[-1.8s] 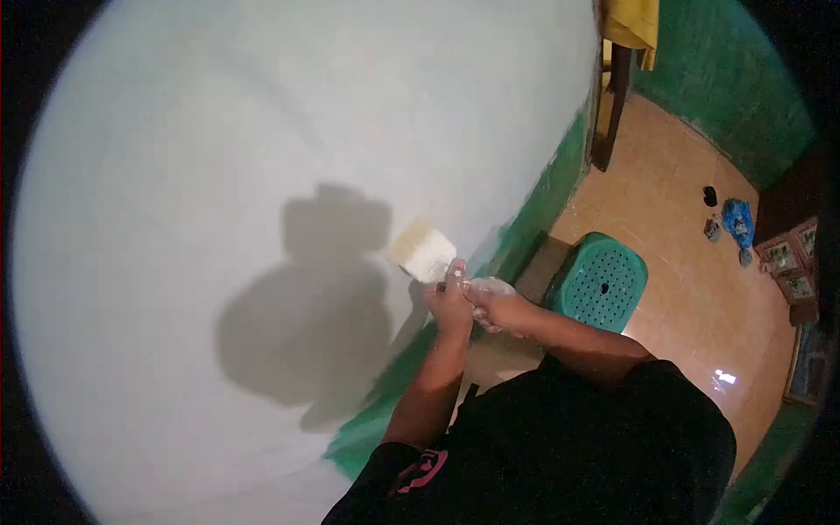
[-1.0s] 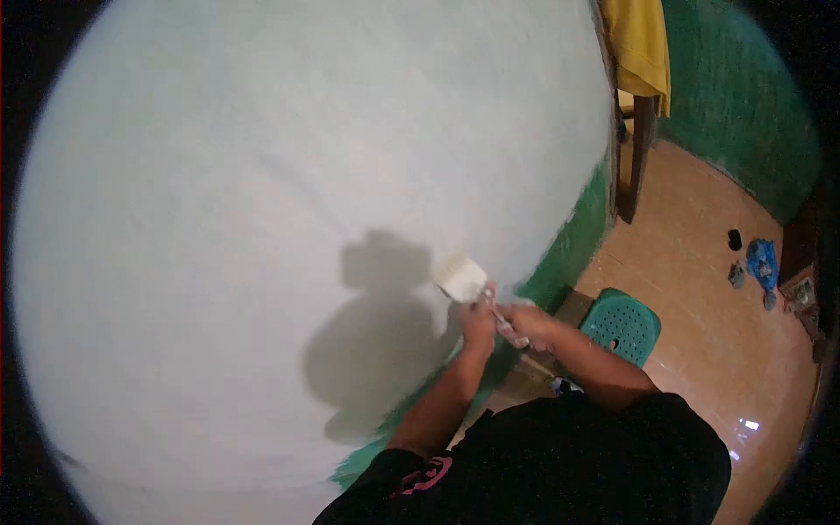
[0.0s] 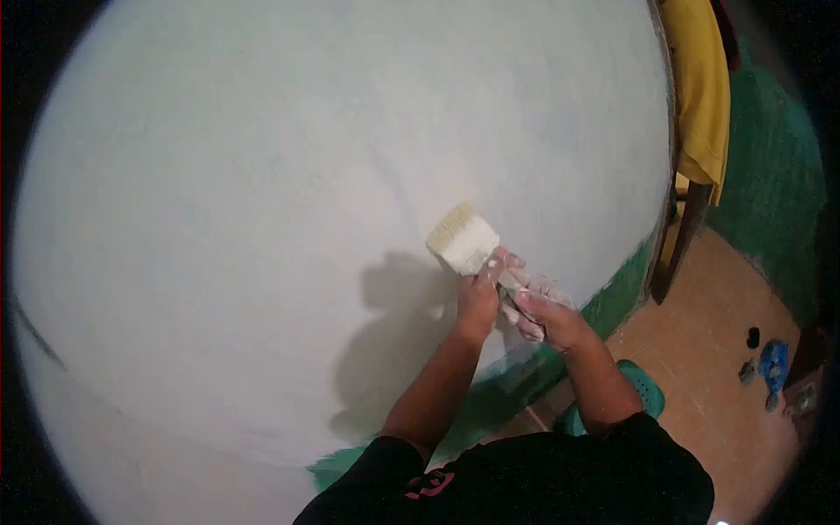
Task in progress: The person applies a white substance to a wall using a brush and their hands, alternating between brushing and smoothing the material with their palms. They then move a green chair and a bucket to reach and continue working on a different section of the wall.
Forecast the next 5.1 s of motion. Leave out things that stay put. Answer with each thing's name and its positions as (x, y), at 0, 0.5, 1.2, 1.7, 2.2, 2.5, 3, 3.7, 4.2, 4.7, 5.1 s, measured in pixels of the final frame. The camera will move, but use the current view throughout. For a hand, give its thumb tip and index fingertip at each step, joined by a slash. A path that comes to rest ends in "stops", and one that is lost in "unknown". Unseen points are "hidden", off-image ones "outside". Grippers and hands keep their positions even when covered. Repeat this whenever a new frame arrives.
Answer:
wide paintbrush with red-tipped handle: (479, 252) (476, 252) (461, 195) (452, 239) (457, 230) (457, 155) (442, 310) (420, 335) (429, 313) (406, 192) (451, 327)
left hand: (496, 255)/(507, 254) (472, 248)/(500, 243) (437, 223)/(458, 214) (425, 265)/(477, 248) (419, 261)/(474, 239) (406, 287)/(470, 260) (392, 326)/(442, 297) (379, 349)/(431, 325) (380, 347)/(436, 330) (389, 354)/(441, 341) (394, 358)/(442, 350)
right hand: (516, 293)/(498, 276) (488, 339)/(494, 262) (450, 190)/(426, 157) (450, 242)/(421, 207) (446, 225)/(440, 189) (433, 152)/(430, 117) (430, 312)/(423, 288) (420, 344)/(398, 343) (424, 325)/(416, 311) (384, 204)/(384, 187) (444, 337)/(429, 332)

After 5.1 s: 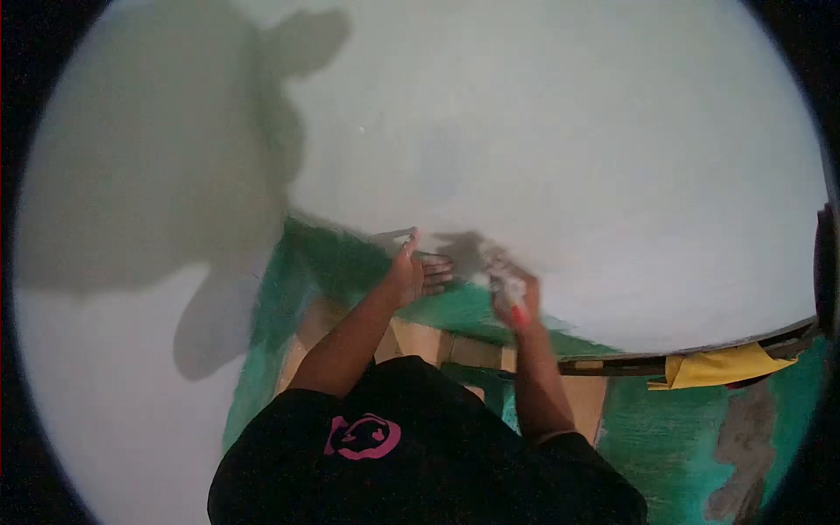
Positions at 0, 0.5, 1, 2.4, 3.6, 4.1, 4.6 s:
wide paintbrush with red-tipped handle: (503, 276) (506, 282) (443, 222) (520, 170) hidden (682, 88) (364, 268)
left hand: (415, 230)/(448, 264) (484, 240)/(500, 262) (405, 235)/(431, 258) (382, 245)/(419, 263) (336, 239)/(406, 273) (331, 240)/(401, 272) (306, 255)/(388, 284)
right hand: (488, 275)/(482, 258) (498, 286)/(493, 270) (442, 223)/(441, 192) (540, 169)/(535, 125) (711, 41)/(720, 8) (597, 92)/(602, 49) (373, 273)/(337, 244)

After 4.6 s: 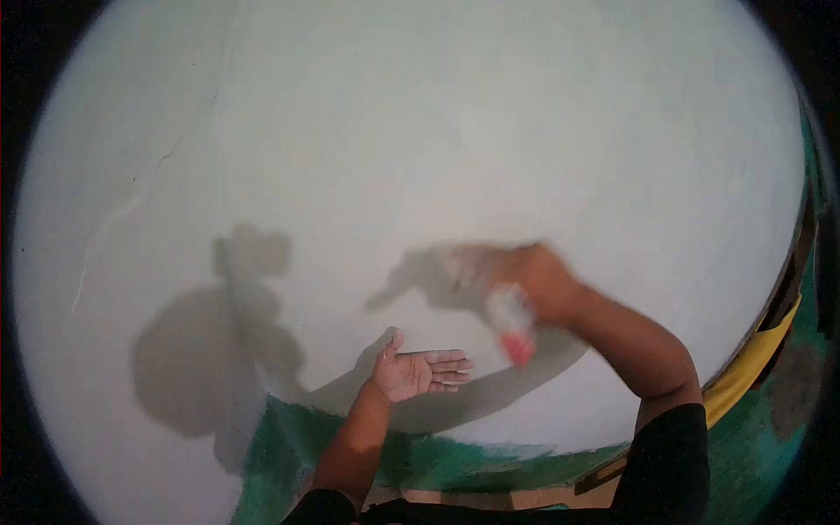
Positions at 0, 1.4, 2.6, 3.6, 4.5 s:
wide paintbrush with red-tipped handle: (488, 291) (584, 222) (622, 233) (751, 188) (625, 229)
left hand: (396, 328)/(463, 355) (425, 365)/(462, 367) (474, 357)/(512, 340) (489, 340)/(528, 323) (485, 341)/(528, 313)
right hand: (493, 296)/(471, 275) (546, 248)/(534, 211) (614, 237)/(615, 213) (735, 168)/(747, 161) (609, 236)/(614, 200)

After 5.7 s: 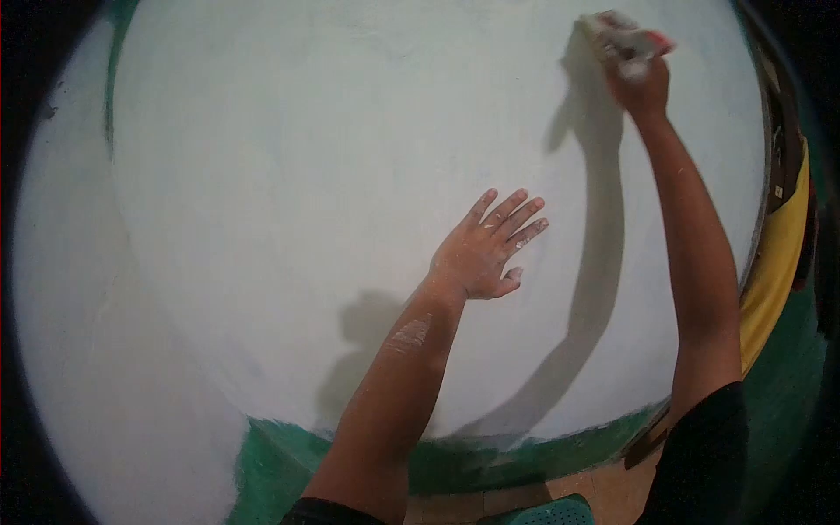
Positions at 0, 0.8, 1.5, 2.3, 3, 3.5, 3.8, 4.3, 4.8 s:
wide paintbrush with red-tipped handle: (626, 39) (508, 164) (598, 204) (688, 196) (725, 158) (684, 230) (736, 104) (677, 153) (673, 269)
left hand: (519, 269)/(545, 222) (522, 271)/(531, 218) (530, 272)/(533, 222) (628, 287)/(644, 244) (635, 281)/(650, 245) (629, 283)/(644, 246) (637, 283)/(648, 243) (639, 288)/(654, 255) (631, 294)/(649, 262)
right hand: (596, 52)/(600, 27) (517, 179)/(498, 144) (598, 215)/(585, 181) (690, 214)/(683, 189) (720, 177)/(721, 158) (690, 227)/(680, 214) (720, 101)/(721, 94) (675, 183)/(666, 147) (679, 263)/(665, 249)

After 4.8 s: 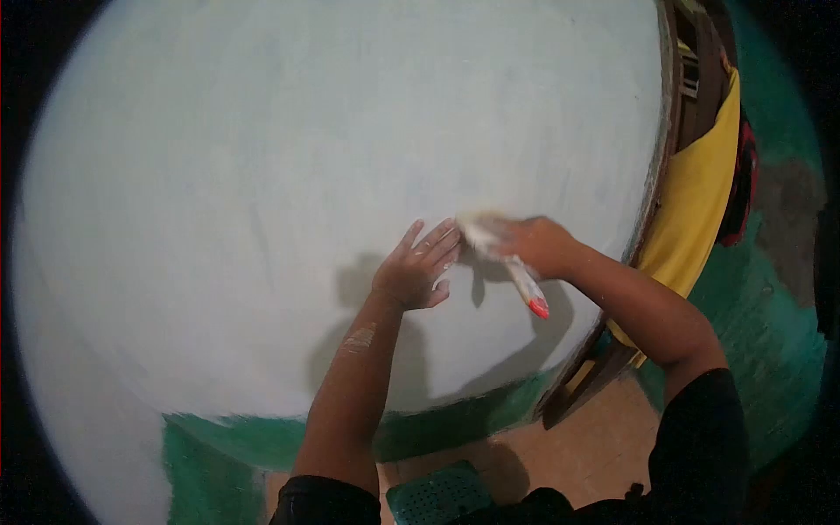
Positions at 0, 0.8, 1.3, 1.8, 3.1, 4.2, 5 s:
wide paintbrush with red-tipped handle: (499, 253) (587, 266) (617, 267) (631, 248) (664, 215) (641, 133) (610, 25)
left hand: (444, 285)/(465, 245) (516, 317)/(502, 278) (580, 302)/(567, 268) (568, 315)/(539, 292) (624, 310)/(616, 304) (586, 226)/(586, 200) (537, 215)/(560, 175)
right hand: (510, 244)/(483, 229) (584, 276)/(574, 261) (614, 275)/(615, 250) (627, 241)/(617, 247) (644, 221)/(644, 199) (646, 145)/(631, 132) (613, 43)/(604, 26)

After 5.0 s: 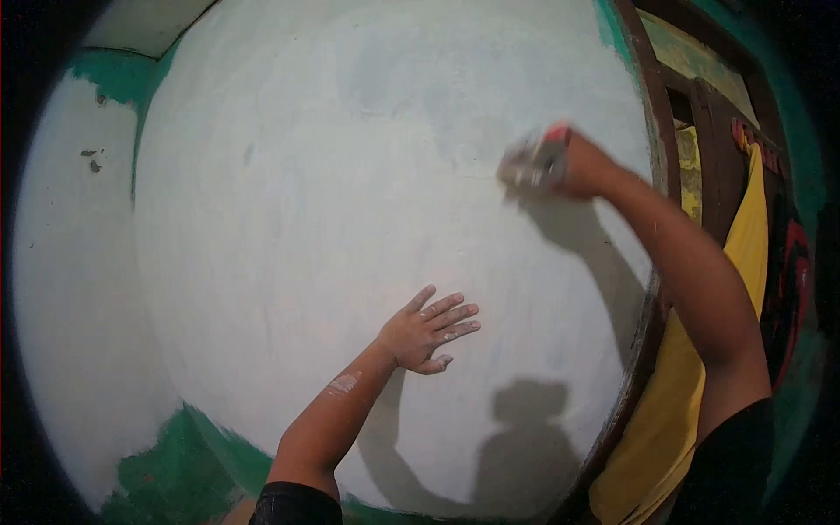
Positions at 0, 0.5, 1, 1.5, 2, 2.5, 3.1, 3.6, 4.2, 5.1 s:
wide paintbrush with red-tipped handle: (533, 159) (469, 277) (480, 203) (539, 114) (504, 149) (424, 276) (428, 299) (429, 266) (452, 169) (438, 372)
left hand: (448, 358)/(477, 326) (445, 358)/(453, 317) (444, 359)/(450, 321) (444, 361)/(449, 321) (443, 361)/(447, 321) (438, 362)/(442, 325) (427, 353)/(415, 313) (424, 351)/(412, 311) (423, 349)/(412, 309) (417, 354)/(406, 316)
right hand: (531, 182)/(532, 162) (481, 266)/(470, 262) (490, 215)/(490, 206) (515, 143)/(526, 127) (499, 168)/(502, 149) (444, 280)/(428, 267) (448, 301)/(422, 289) (443, 280)/(424, 260) (459, 192)/(449, 171) (446, 372)/(430, 361)

